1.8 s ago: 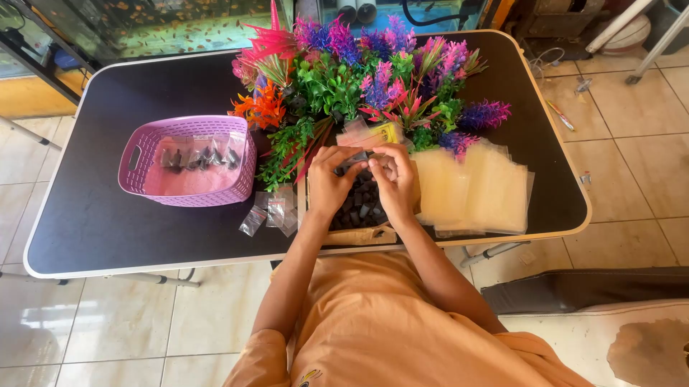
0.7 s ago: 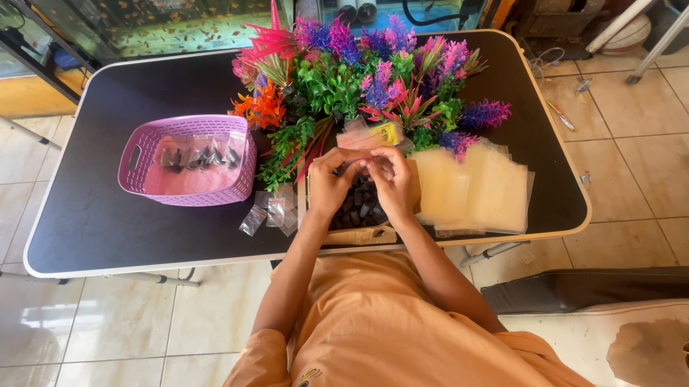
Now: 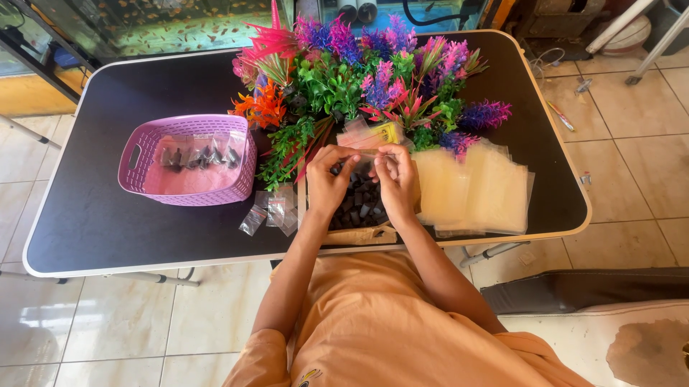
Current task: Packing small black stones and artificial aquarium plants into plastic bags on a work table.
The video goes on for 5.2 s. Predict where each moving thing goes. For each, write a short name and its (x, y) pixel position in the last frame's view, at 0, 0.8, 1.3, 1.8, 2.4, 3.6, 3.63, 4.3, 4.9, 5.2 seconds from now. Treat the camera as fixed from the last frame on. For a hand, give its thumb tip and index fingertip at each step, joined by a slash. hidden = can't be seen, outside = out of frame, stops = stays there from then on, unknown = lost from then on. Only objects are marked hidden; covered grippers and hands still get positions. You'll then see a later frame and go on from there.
left hand: (360, 155)/(360, 152) (363, 160)/(365, 156) (359, 161)/(359, 162) (359, 162)/(359, 165) (360, 163)/(360, 166) (359, 161)/(358, 163) (359, 161)/(358, 163) (356, 159)/(355, 162) (351, 157)/(351, 159) (351, 156)/(349, 158)
right hand: (380, 158)/(382, 152) (367, 163)/(372, 150) (361, 163)/(366, 149) (361, 166)/(362, 163) stops

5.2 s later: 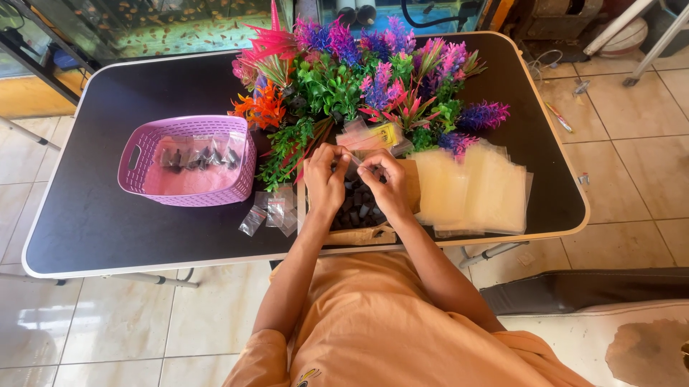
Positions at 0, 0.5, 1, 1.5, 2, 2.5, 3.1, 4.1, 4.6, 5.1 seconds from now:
small clear zip bag with black stone: (350, 162) (349, 162) (348, 162) (348, 163) (349, 163) (348, 163) (351, 163) (348, 164) (325, 159) (221, 133)
left hand: (350, 157)/(349, 159) (347, 155)/(346, 158) (344, 155)/(344, 158) (342, 154)/(342, 157) (341, 153)/(341, 157) (341, 154)/(341, 157) (345, 153)/(345, 156) (353, 156)/(351, 159) (326, 145)/(332, 151) (217, 110)/(215, 113)

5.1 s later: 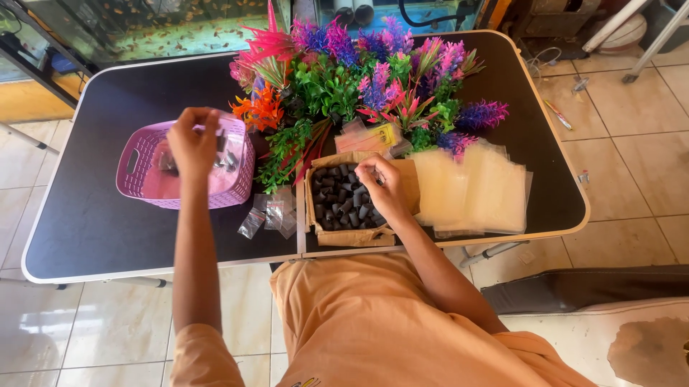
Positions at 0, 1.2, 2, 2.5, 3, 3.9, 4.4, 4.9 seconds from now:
small clear zip bag with black stone: (219, 134) (225, 150) stops
left hand: (215, 111)/(213, 114) (221, 134)/(227, 132) (226, 157)/(222, 147) (229, 155)/(225, 148) (257, 117)/(249, 117) (327, 145)/(326, 135) (347, 131)/(347, 131) (345, 115)/(343, 111)
right hand: (358, 169)/(357, 172) (358, 168)/(357, 173) (358, 169)/(357, 173) (340, 188)/(343, 180) (336, 197)/(332, 186) (335, 198)/(332, 186) (340, 195)/(333, 185) (344, 193)/(334, 189)

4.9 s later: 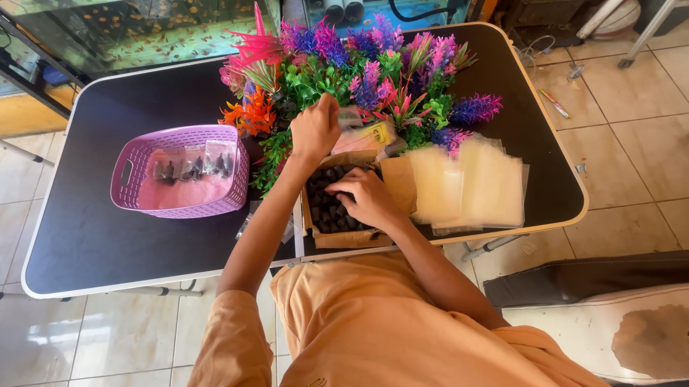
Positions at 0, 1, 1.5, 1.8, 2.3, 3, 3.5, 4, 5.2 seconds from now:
small clear zip bag: (347, 117) (331, 150) (331, 154) (333, 156) (329, 153) (328, 148) (326, 149) (327, 146) (326, 154)
left hand: (336, 115)/(334, 111) (341, 143)/(339, 138) (346, 146)/(343, 143) (352, 150)/(347, 145) (344, 144)/(344, 139) (337, 142)/(337, 138) (337, 143)/(333, 140) (326, 139)/(336, 132) (342, 145)/(336, 143)
right hand: (339, 194)/(329, 190) (329, 205)/(330, 204) (330, 204)/(328, 201) (331, 202)/(333, 198) (336, 212)/(329, 201) (336, 212)/(325, 212) (329, 204)/(322, 205) (337, 212)/(325, 207) (332, 196)/(332, 192)

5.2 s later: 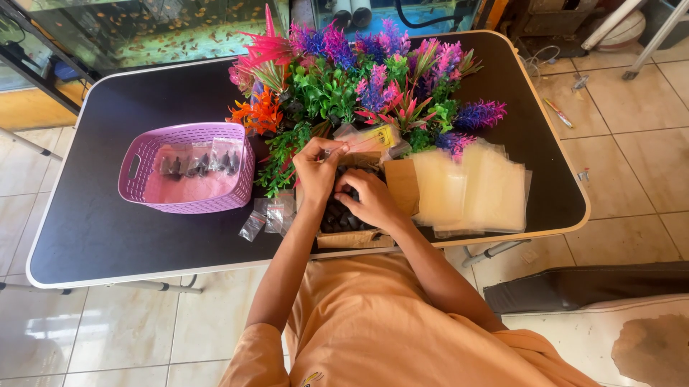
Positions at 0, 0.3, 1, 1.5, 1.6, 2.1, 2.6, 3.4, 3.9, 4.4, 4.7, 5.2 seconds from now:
small clear zip bag: (333, 154) (332, 154) (339, 151) (337, 153) (337, 153) (344, 160) (351, 164) (358, 157) (361, 163) (365, 164) (361, 169) (361, 169)
small black stone: hidden hidden hidden (344, 177) (347, 171) (362, 158) (360, 161) (352, 156) (347, 161) (342, 165) (342, 171) (342, 171)
left hand: (349, 145)/(343, 143) (350, 147)/(338, 147) (338, 138)/(344, 135) (349, 145)/(346, 142) (351, 147)/(347, 144) (356, 159)/(353, 158) (353, 165)/(361, 156) (369, 158)/(366, 148) (370, 157)/(374, 155) (365, 157)/(363, 155) (368, 160)/(368, 161) (367, 163)/(367, 165)
right hand: (337, 195)/(338, 191) (336, 194)/(336, 192) (338, 192)/(336, 188) (351, 174)/(351, 172) (357, 170)/(356, 168) (371, 163)/(371, 163) (369, 162)/(368, 156) (367, 165)/(373, 141) (370, 161)/(370, 159) (371, 161)/(374, 155) (367, 162)/(367, 161) (366, 164)/(366, 163)

